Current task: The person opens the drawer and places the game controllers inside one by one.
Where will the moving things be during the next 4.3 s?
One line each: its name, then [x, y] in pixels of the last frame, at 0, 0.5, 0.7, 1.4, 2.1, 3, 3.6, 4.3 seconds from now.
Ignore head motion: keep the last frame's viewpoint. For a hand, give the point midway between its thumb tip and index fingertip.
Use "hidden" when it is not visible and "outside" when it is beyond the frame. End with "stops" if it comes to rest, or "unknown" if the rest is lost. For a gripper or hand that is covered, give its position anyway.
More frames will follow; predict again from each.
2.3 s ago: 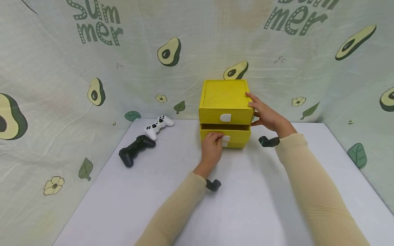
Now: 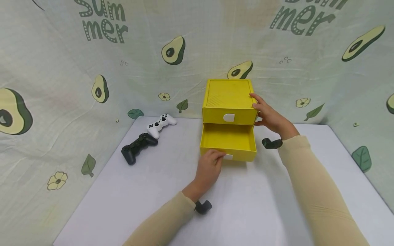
left hand: [226, 157] [215, 154] [210, 150] [185, 140] [166, 138] [148, 137] [142, 140] [139, 147]

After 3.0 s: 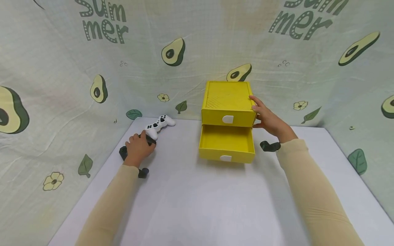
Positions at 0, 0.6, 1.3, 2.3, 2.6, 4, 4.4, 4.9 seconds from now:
black game controller: [136, 146] [137, 144] [138, 143] [137, 141] [141, 138] [155, 131] [161, 127] [169, 124]
left hand: [147, 138] [141, 141] [137, 148] [133, 146] [137, 142] [155, 135] [159, 131] [168, 127]

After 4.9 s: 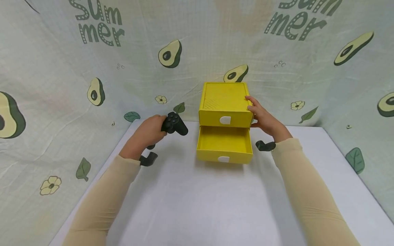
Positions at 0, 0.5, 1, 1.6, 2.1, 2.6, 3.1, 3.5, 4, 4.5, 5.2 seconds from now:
black game controller: [166, 126] [177, 124] [190, 123] [206, 123] [217, 125] [228, 129] [229, 134] [228, 137] [226, 140] stops
left hand: [165, 129] [177, 125] [191, 124] [207, 123] [219, 124] [231, 130] [232, 136] [230, 139] [228, 143] stops

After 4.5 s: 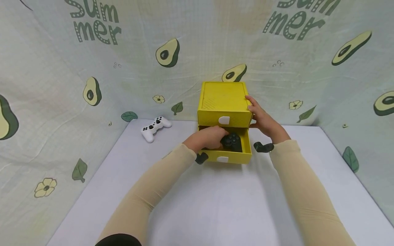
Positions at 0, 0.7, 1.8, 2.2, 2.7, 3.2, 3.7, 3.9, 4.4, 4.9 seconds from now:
left hand: [227, 145] [227, 145] [228, 146] [230, 151] [229, 156] [225, 159] stops

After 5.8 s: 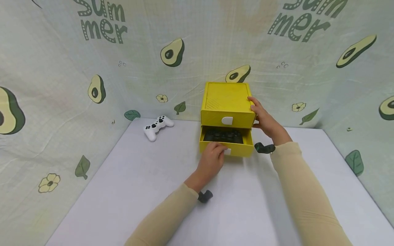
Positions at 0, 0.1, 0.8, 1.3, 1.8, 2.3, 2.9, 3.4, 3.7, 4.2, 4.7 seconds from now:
yellow drawer with white handle: [227, 150] [227, 149] [226, 142] [225, 138] [225, 134] stops
left hand: [228, 151] [228, 150] [227, 142] [227, 138] [226, 135] [226, 134] [226, 133] [224, 135] [223, 136] [221, 140] [222, 144]

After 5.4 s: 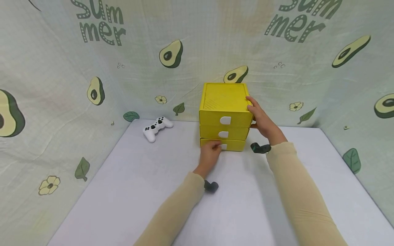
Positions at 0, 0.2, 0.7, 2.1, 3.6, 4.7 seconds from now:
yellow drawer with white handle: [223, 146] [223, 146] [223, 147] [223, 159] [223, 164] [222, 164]
left hand: [223, 146] [224, 146] [224, 147] [223, 160] [223, 166] [204, 147]

